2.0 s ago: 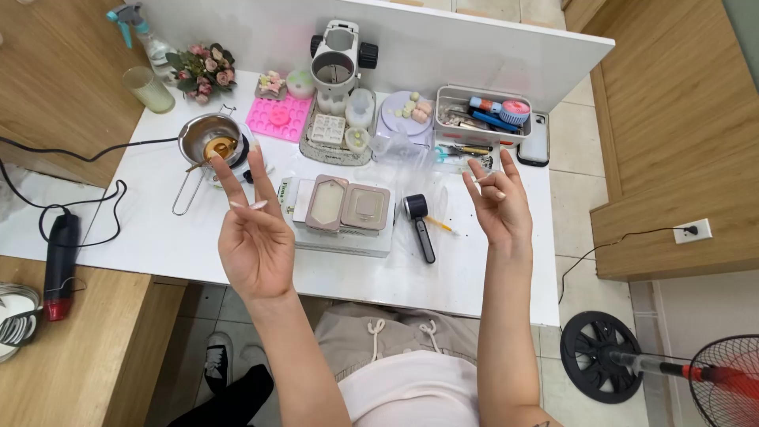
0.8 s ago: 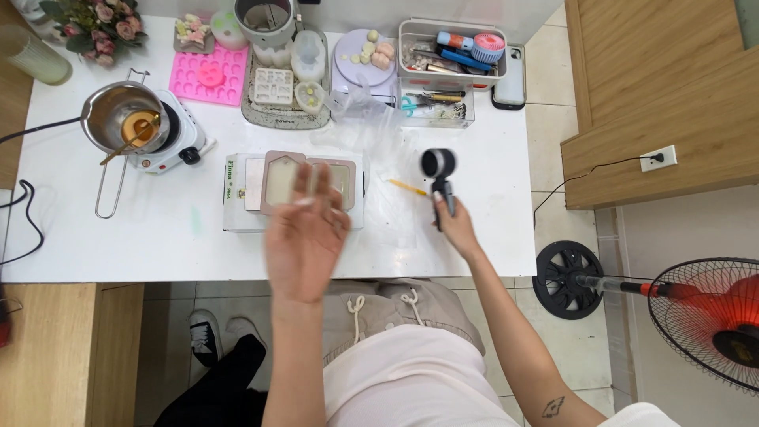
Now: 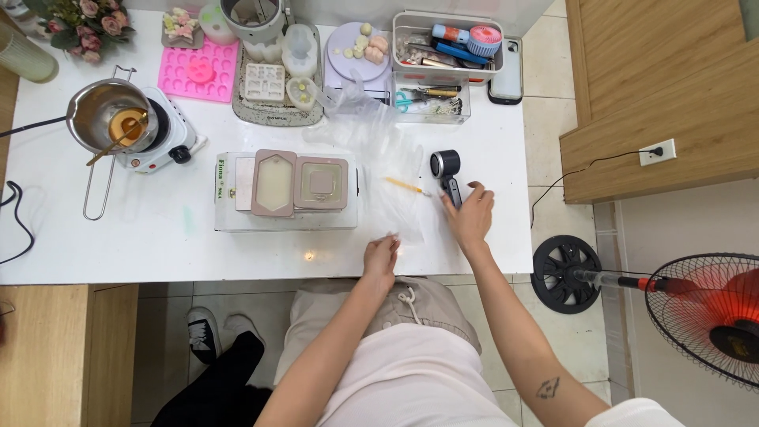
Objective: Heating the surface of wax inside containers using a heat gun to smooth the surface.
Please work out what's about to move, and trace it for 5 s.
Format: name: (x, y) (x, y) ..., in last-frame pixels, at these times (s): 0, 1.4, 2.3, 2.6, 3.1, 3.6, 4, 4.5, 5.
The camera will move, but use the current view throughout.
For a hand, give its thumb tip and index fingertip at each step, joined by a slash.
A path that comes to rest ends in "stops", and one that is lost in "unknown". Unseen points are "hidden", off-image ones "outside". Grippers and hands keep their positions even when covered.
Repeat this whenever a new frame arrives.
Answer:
black handheld mini fan: (448, 178) (447, 198) stops
left hand: (391, 235)/(389, 237) (321, 249)/(318, 228) (231, 258)/(238, 206) (194, 257)/(202, 227) (179, 251)/(219, 202) (178, 253)/(225, 194) (117, 241)/(178, 175) (94, 313)/(167, 241) (356, 227)/(368, 205)
right hand: (442, 193)/(474, 185) (387, 298)/(421, 287) (275, 325)/(265, 320) (281, 353)/(272, 349) (295, 353)/(292, 351) (300, 356)/(300, 353) (303, 382)/(303, 377) (393, 139)/(402, 143) (455, 128)/(447, 117)

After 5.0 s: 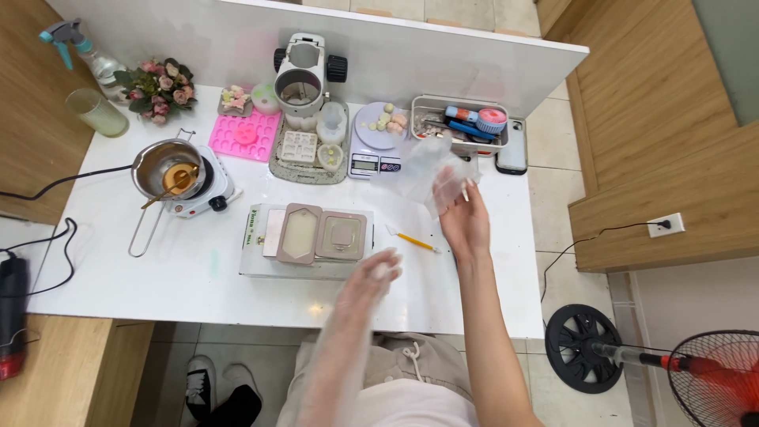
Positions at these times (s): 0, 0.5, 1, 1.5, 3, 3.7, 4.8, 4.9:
left hand: (379, 269)/(389, 251) (410, 232)/(430, 222) (395, 227)/(402, 229) (389, 238)/(386, 232) (416, 268)/(406, 258) (449, 298)/(449, 284) (498, 274)/(440, 202) (517, 292)/(491, 227)
right hand: (467, 186)/(460, 177) (512, 215)/(495, 173) (488, 217)/(471, 183) (408, 238)/(391, 208) (519, 185)/(462, 130) (566, 200)/(538, 140) (531, 189)/(528, 179) (536, 193)/(531, 186)

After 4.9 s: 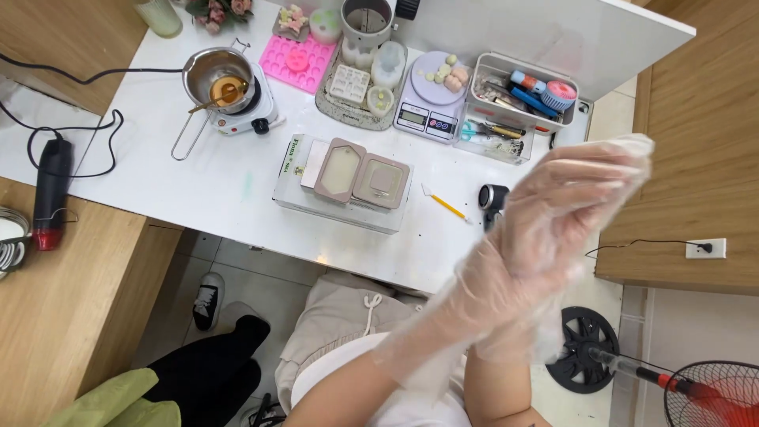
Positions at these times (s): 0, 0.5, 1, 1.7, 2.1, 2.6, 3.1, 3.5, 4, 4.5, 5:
yellow-handled sculpting tool: (447, 206) (447, 206) (451, 195) (419, 130) (419, 128) (424, 156) (416, 151) (415, 164) (421, 171) (415, 170) (414, 189)
mauve hexagonal wax mold: (340, 170) (340, 170) (340, 170) (340, 170) (340, 170) (340, 170) (334, 166) (327, 161) (325, 154) stops
left hand: (556, 281)/(541, 210) (473, 297)/(463, 271) (394, 248)/(386, 235) (393, 207)/(397, 214) (389, 204)/(401, 209) (358, 217)/(365, 216) (317, 190)/(330, 195) (298, 175)/(313, 183) (338, 206)/(339, 204) (374, 205)/(381, 211) (350, 203)/(356, 207)
right hand: (610, 182)/(609, 173) (475, 169)/(478, 155) (452, 202)/(455, 194) (399, 142)/(419, 137) (400, 137)/(419, 137) (412, 154)/(415, 152) (398, 155)/(409, 136) (399, 163)/(413, 161) (408, 167)/(413, 178) (402, 167)/(407, 181) (403, 190)/(414, 184)

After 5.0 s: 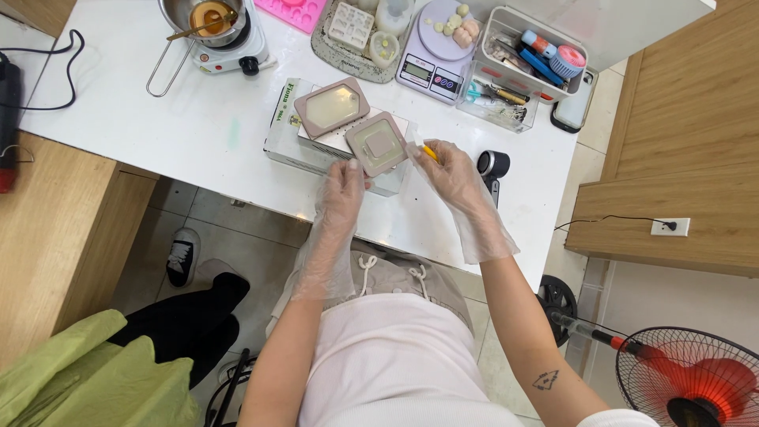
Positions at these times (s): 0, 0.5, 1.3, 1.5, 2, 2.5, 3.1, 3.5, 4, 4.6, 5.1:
yellow-handled sculpting tool: (431, 153) (442, 137) (440, 132) (440, 133) (441, 135) (444, 148) (443, 145) (443, 145) (445, 147) (346, 45) outside
left hand: (355, 165)/(359, 169) (383, 178)/(362, 139) (384, 173)/(357, 127) (384, 172)/(355, 126) (390, 169)/(350, 126) (393, 169)/(350, 126) (394, 170)/(351, 128) (394, 169)/(353, 127) (395, 172)/(352, 129) (362, 200)/(318, 164) (345, 197)/(306, 165)
right hand: (416, 154)/(425, 148) (422, 136)/(437, 148) (419, 138)/(432, 135) (420, 139)/(432, 135) (419, 140)/(431, 136) (422, 148)/(439, 151) (420, 144)/(441, 151) (420, 144)/(437, 152) (422, 140)/(434, 154) (354, 46)/(364, 58) (263, 0)/outside

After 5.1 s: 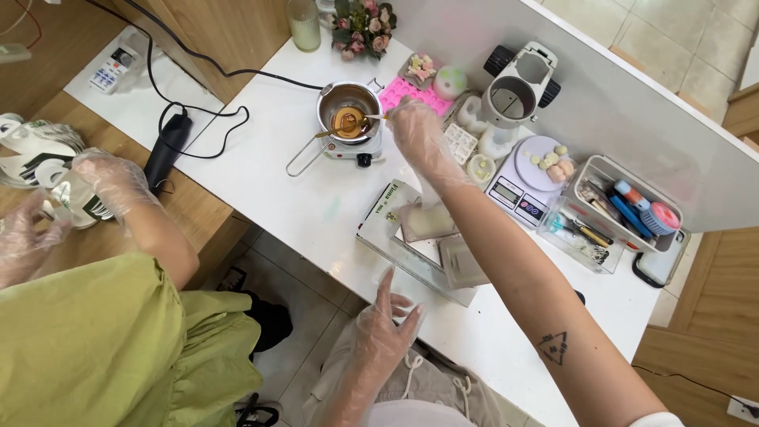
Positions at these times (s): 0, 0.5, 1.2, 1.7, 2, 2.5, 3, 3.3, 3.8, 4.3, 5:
yellow-handled sculpting tool: (388, 116) (503, 168) (526, 259) (528, 288) (515, 285) (508, 286) (511, 287) (511, 288) (534, 276) (418, 129) (408, 110)
mauve square wax mold: (463, 261) (463, 261) (463, 261) (469, 269) (467, 270) (471, 273) stops
left hand: (420, 310)/(389, 268) (425, 317)/(396, 273) (464, 321)/(439, 263) (461, 315)/(438, 262) (461, 316)/(437, 261) (461, 317)/(438, 262) (461, 317)/(439, 263) (462, 318)/(439, 262) (460, 318)/(439, 263) (460, 323)/(435, 265) (461, 326)/(440, 270)
right hand: (391, 121)/(389, 117) (495, 172)/(497, 160) (514, 261)/(526, 261) (521, 289)/(531, 287) (512, 286)/(522, 287) (506, 287)/(520, 288) (507, 289)/(520, 288) (507, 288)/(518, 289) (514, 272)/(523, 266) (422, 130)/(417, 125) (426, 112)/(420, 106)

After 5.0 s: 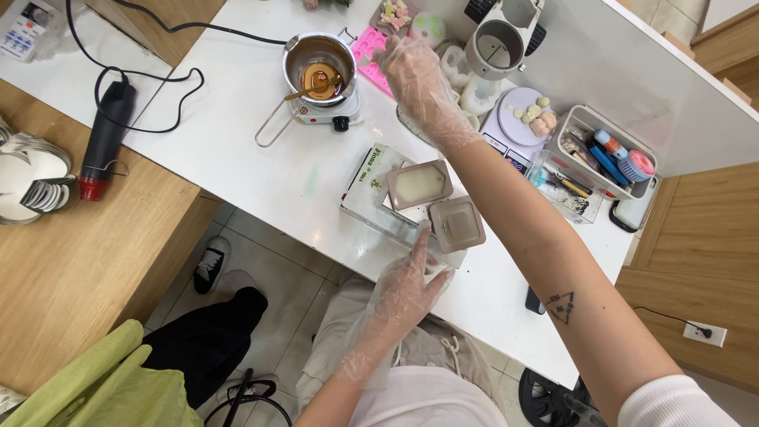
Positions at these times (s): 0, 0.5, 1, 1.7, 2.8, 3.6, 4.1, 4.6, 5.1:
yellow-handled sculpting tool: (378, 58) (557, 221) (519, 258) (522, 244) (503, 258) (511, 241) (509, 224) (506, 201) (482, 217)
mauve square wax mold: (457, 223) (457, 223) (458, 230) (461, 228) (459, 221) (463, 217) (459, 212) (452, 207) (452, 207)
left hand: (447, 278)/(422, 226) (452, 276)/(421, 226) (473, 293)/(424, 238) (491, 303)/(430, 243) (409, 203)/(394, 182) (409, 232)/(396, 207) (408, 230)/(389, 210) (395, 223)/(397, 231) (400, 223)/(403, 231)
right hand: (398, 60)/(391, 53) (543, 216)/(526, 217) (520, 253)/(497, 232) (527, 236)/(498, 218) (521, 238)/(493, 223) (528, 220)/(496, 208) (519, 204)/(488, 199) (489, 195)/(486, 206) (473, 215)/(475, 215)

